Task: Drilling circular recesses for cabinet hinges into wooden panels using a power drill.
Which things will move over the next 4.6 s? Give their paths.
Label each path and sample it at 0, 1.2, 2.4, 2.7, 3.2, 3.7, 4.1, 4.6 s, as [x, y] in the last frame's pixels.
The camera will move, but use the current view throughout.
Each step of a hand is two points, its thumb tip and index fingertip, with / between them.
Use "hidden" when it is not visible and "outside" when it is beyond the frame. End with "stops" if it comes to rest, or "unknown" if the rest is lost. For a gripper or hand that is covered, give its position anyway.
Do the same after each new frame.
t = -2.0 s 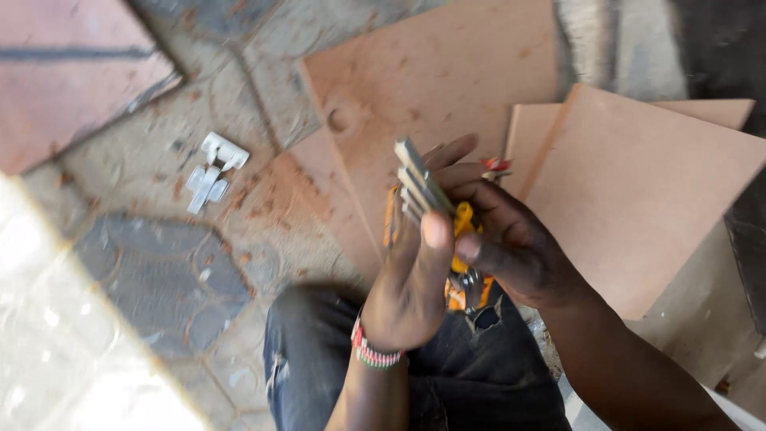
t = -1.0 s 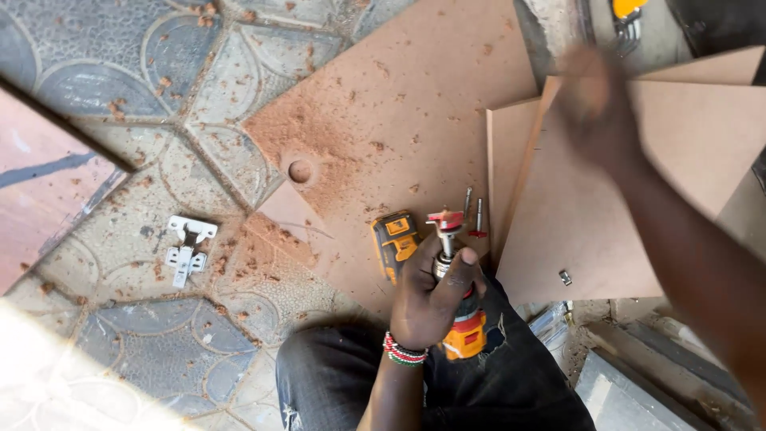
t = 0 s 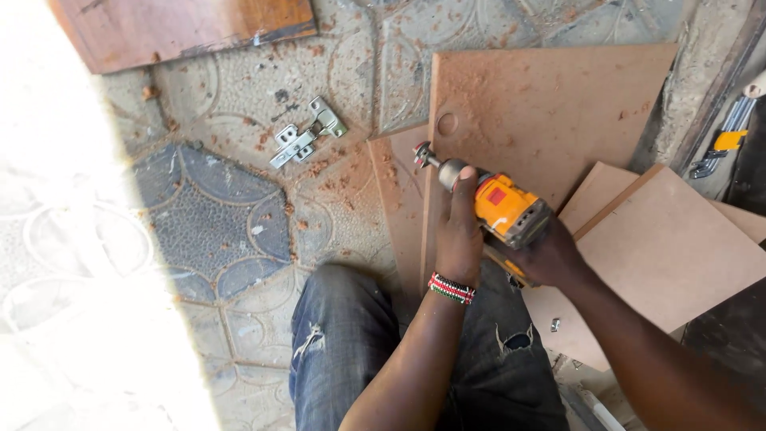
orange cordless drill: [506, 208] [444, 281] [464, 275] [468, 271] [465, 265] [464, 267] [462, 264] [461, 260]
left hand: [473, 171]/[478, 168] [379, 221]/[405, 223] [426, 222]/[419, 224] [427, 220]/[426, 223] [430, 219]/[431, 221] [430, 219]/[432, 220] [425, 218]/[429, 221] [432, 250]/[437, 231]
right hand: [497, 228]/[487, 214] [466, 295]/[442, 250] [465, 293]/[452, 259] [460, 293]/[456, 269] [456, 288]/[451, 268] [458, 290]/[451, 273] [452, 288]/[454, 272] [482, 268]/[491, 258]

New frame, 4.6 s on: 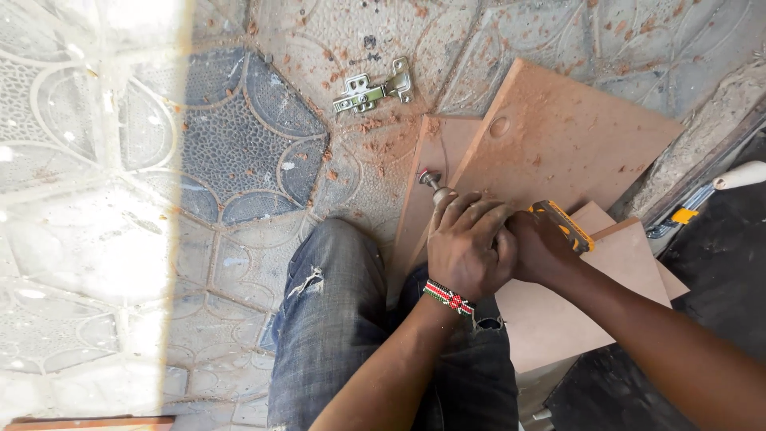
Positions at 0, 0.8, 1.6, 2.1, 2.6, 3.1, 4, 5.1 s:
orange cordless drill: [493, 239] [498, 228] [495, 227] [495, 229] [497, 230] [494, 222] [494, 221] [487, 222]
left hand: [500, 224]/[512, 207] [502, 219]/[520, 209] [508, 214]/[521, 208] [508, 212]/[521, 207] [507, 210]/[526, 205] [516, 203]/[530, 201] stops
right hand: [499, 251]/[512, 245] [495, 246]/[511, 239] [487, 250]/[504, 242] [485, 252]/[502, 245] [484, 253]/[500, 246] [475, 243]/[496, 245] [472, 247]/[498, 245] [466, 241]/[490, 246]

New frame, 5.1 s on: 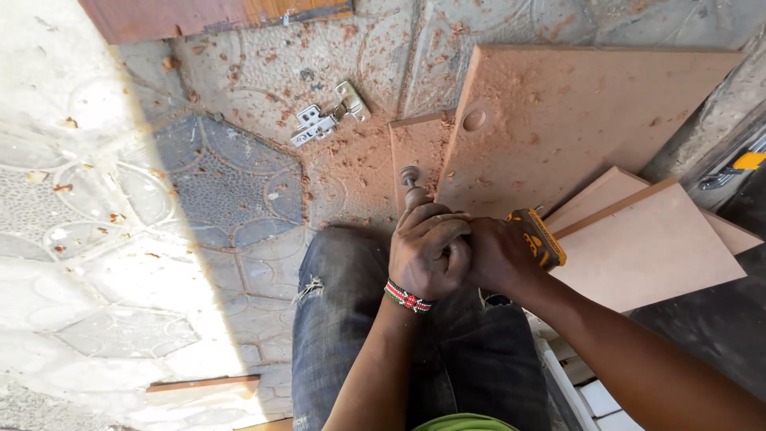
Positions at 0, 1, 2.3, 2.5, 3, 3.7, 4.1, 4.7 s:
orange cordless drill: [455, 242] [455, 243] [439, 247] [442, 245] [482, 249] [512, 309] [498, 288] [461, 256]
left hand: [457, 235]/[473, 232] [451, 233]/[469, 232] [397, 246]/[410, 230] [336, 230]/[339, 222] [357, 224]/[356, 219] [403, 261]/[412, 253] [367, 215]/[369, 214] [346, 200]/[348, 196]
right hand: [450, 250]/[477, 252] [455, 239]/[479, 241] [441, 265]/[451, 251] [442, 275]/[448, 258] [468, 277]/[455, 267] [488, 322]/[483, 312] [495, 308]/[494, 276] [458, 277]/[463, 257]

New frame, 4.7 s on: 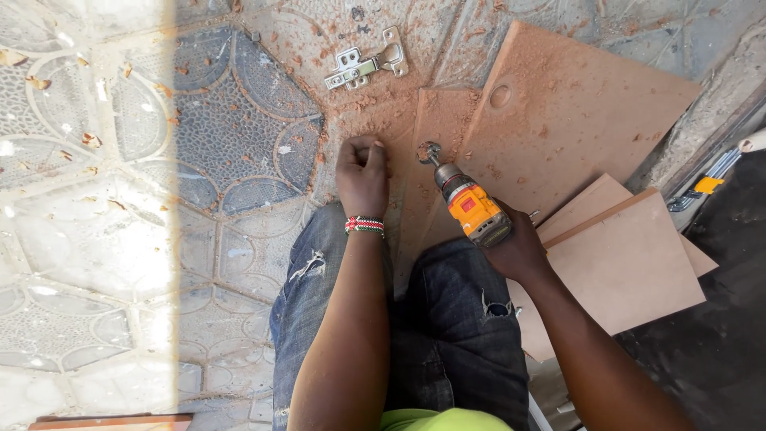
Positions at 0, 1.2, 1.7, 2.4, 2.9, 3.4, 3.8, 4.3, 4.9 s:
orange cordless drill: [475, 212] [523, 249] [527, 254] [515, 258] [473, 214] [467, 204] [471, 202] [483, 199] [488, 193]
left hand: [378, 143]/[379, 141] [449, 173]/[443, 168] [437, 163]/[438, 174] [435, 176]/[439, 172] [364, 132]/[336, 115] [365, 137]/[357, 117] [369, 133]/[367, 121] [514, 178]/[512, 168] [526, 164]/[527, 166]
right hand: [472, 231]/[475, 216] [505, 269]/[511, 232] [503, 261]/[492, 245] [492, 260]/[491, 237] [470, 237]/[475, 214] [467, 228]/[472, 208] [466, 221]/[472, 203] [472, 223]/[476, 208] [463, 214]/[467, 205]

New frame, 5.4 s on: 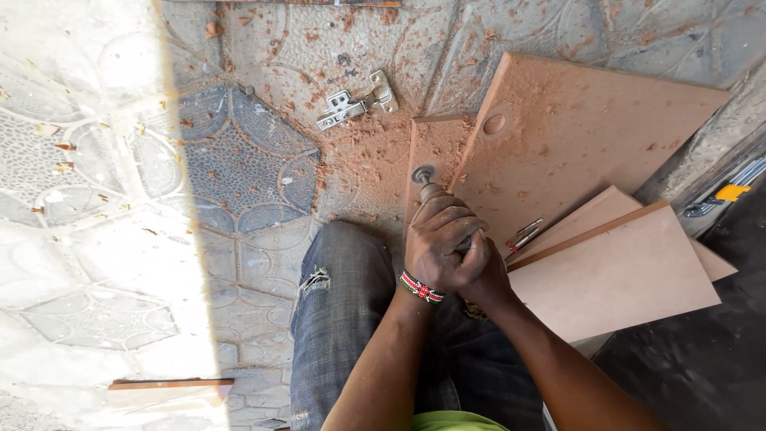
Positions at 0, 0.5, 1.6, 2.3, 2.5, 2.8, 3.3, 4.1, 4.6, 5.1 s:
orange cordless drill: [458, 238] [453, 247] [519, 222] [555, 218] [548, 209] [546, 198] [537, 191] [531, 189] [557, 186] [527, 161]
left hand: [480, 228]/[484, 230] [472, 241]/[475, 241] [334, 212]/[340, 212] [582, 246]/[549, 196] [566, 200]/[561, 205] [571, 181]/[567, 188] [569, 158]/[567, 172] [582, 156]/[576, 167] [604, 168]/[593, 176] [579, 155]/[576, 168]
right hand: [447, 257]/[449, 242] [442, 264]/[443, 249] [477, 237]/[479, 228] [516, 224]/[511, 209] [571, 190]/[549, 181] [562, 205]/[551, 191] [536, 211]/[527, 193] [523, 214]/[523, 200] [515, 210]/[525, 196] [521, 192]/[527, 185]

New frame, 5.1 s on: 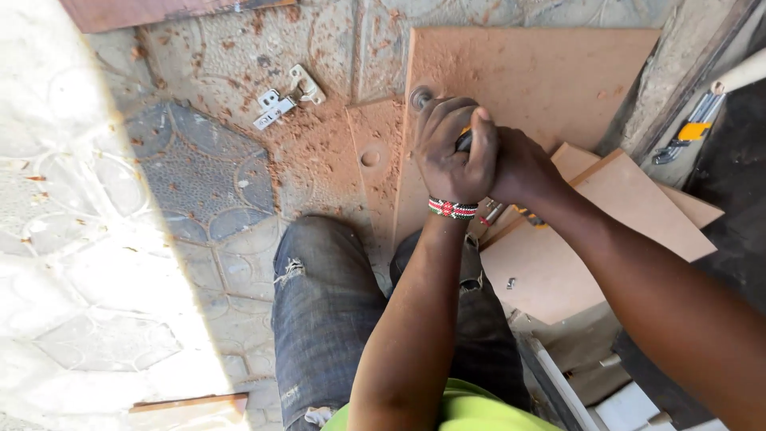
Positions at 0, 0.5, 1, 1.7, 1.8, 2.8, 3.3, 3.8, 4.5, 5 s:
orange cordless drill: [462, 136] [444, 162] [563, 215] [664, 371] [646, 369] [648, 338] [654, 332] [658, 329] [652, 330] [652, 327]
metal cabinet hinge: [288, 99] [288, 99] [288, 99] [288, 99] [288, 99] [338, 113] [403, 131] [452, 121] [444, 117] [455, 118]
left hand: [479, 110]/[486, 125] [461, 131]/[469, 147] [386, 176]/[390, 180] [545, 250]/[533, 231] [544, 247]/[536, 233] [376, 141]/[371, 134] [438, 140]/[438, 129] [473, 144]/[480, 131] [467, 135]/[468, 126] [483, 144]/[478, 125]
right hand: [477, 173]/[484, 166] [454, 184]/[463, 179] [521, 236]/[510, 221] [621, 352]/[617, 328] [615, 351]/[611, 328] [647, 302]/[652, 288] [654, 296]/[652, 287] [652, 289]/[649, 283] [646, 288]/[642, 284] [646, 285]/[642, 280]

